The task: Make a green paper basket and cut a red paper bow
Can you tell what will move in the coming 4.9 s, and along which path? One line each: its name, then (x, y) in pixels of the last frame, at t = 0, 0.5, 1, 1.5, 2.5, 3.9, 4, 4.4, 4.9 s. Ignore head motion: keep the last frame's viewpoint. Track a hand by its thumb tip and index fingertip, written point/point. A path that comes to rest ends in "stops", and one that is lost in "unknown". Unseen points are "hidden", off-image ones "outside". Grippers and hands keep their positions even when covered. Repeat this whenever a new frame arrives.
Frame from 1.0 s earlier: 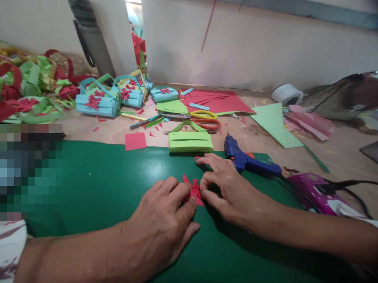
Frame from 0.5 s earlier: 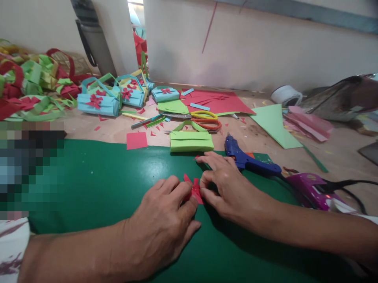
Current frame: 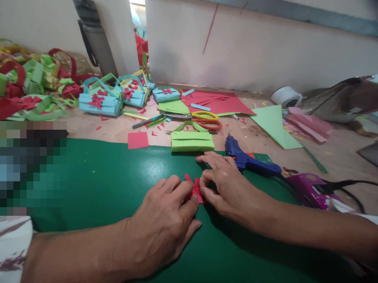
left hand: (200, 222)/(198, 207) (199, 220)/(198, 206) (199, 220)/(198, 207) (199, 220)/(198, 206) (199, 220)/(199, 205) (199, 221)/(198, 207) (198, 220)/(198, 207) (198, 217)/(199, 204) (191, 172)/(191, 176)
right hand: (203, 183)/(205, 192) (203, 182)/(205, 192) (203, 182)/(205, 194) (203, 182)/(205, 193) (204, 183)/(207, 193) (206, 177)/(203, 177) (213, 171)/(211, 171) (213, 182)/(211, 186) (210, 193)/(210, 196)

